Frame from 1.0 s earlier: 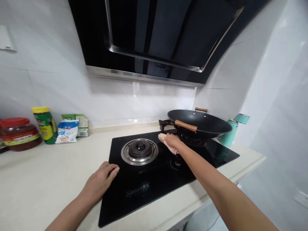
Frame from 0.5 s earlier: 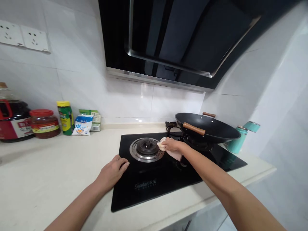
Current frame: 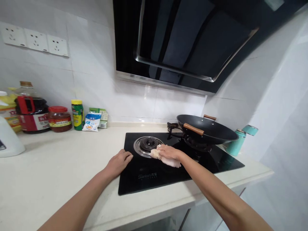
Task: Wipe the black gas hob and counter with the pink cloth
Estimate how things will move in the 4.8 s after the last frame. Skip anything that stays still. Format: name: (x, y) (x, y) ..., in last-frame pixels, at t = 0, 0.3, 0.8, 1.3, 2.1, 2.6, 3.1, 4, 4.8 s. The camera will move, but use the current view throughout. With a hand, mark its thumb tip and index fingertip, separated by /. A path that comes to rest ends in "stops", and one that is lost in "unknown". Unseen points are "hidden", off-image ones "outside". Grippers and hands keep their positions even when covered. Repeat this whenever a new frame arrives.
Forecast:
pink cloth: (170, 160) (168, 169) (169, 170) (168, 164) (176, 178) (248, 200) (242, 169) (214, 169) (151, 192)

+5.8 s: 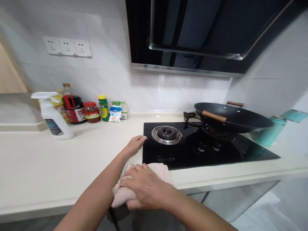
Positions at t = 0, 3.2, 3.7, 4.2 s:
pink cloth: (140, 182) (269, 161) (250, 143) (227, 153)
right hand: (128, 205)/(123, 187) (269, 142)/(273, 139) (246, 140)/(245, 137) (230, 158)/(223, 151)

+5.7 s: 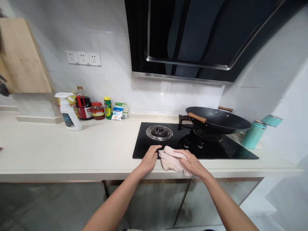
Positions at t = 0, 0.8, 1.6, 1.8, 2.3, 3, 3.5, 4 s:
left hand: (156, 154)/(162, 148) (160, 162)/(163, 161) (161, 161)/(161, 163) (161, 161)/(162, 163) (162, 163)/(162, 163) (161, 161)/(161, 163) (170, 182)/(172, 186) (166, 194)/(168, 196)
right hand: (182, 160)/(174, 152) (182, 161)/(174, 154) (183, 161)/(175, 153) (183, 162)/(175, 154) (182, 161)/(174, 154) (167, 159)/(165, 159) (171, 157)/(170, 159) (173, 157)/(168, 157)

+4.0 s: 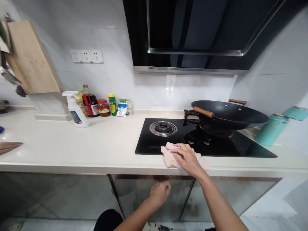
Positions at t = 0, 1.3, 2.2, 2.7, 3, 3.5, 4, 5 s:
pink cloth: (175, 157) (161, 171) (281, 194) (248, 167) (231, 153) (204, 151) (149, 150) (208, 134)
left hand: (169, 190)/(171, 192) (155, 176)/(158, 167) (199, 209)/(206, 205) (176, 172)/(178, 170) (146, 153)/(145, 149) (140, 151)/(138, 146) (134, 147)/(134, 148) (139, 152)/(136, 149)
right hand: (174, 154)/(170, 154) (168, 172)/(165, 164) (290, 182)/(284, 181) unknown

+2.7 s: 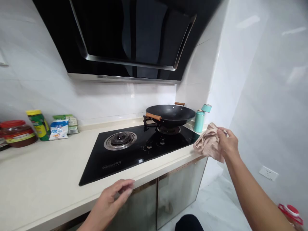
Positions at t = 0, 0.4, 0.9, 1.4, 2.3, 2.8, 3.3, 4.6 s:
pink cloth: (191, 155) (180, 148) (160, 153) (101, 175) (164, 136) (151, 136) hidden (157, 136)
left hand: (131, 189)/(135, 185) (93, 181)/(94, 176) (87, 182)/(86, 176) (77, 180)/(80, 180) (85, 183)/(84, 180) (88, 184)/(85, 181) (82, 183)/(80, 183) (80, 184)/(79, 182)

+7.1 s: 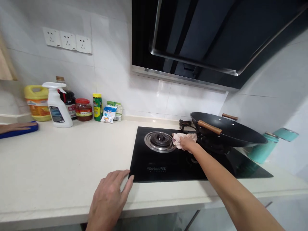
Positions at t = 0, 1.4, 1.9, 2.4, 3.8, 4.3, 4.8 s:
pink cloth: hidden (169, 170) (181, 157) (184, 147) (187, 145) (195, 145) (195, 143)
left hand: (132, 178)/(129, 173) (186, 171)/(176, 154) (194, 160)/(189, 146) (195, 139)/(189, 136) (193, 148)/(193, 141) (203, 158)/(200, 142) (206, 155)/(201, 140)

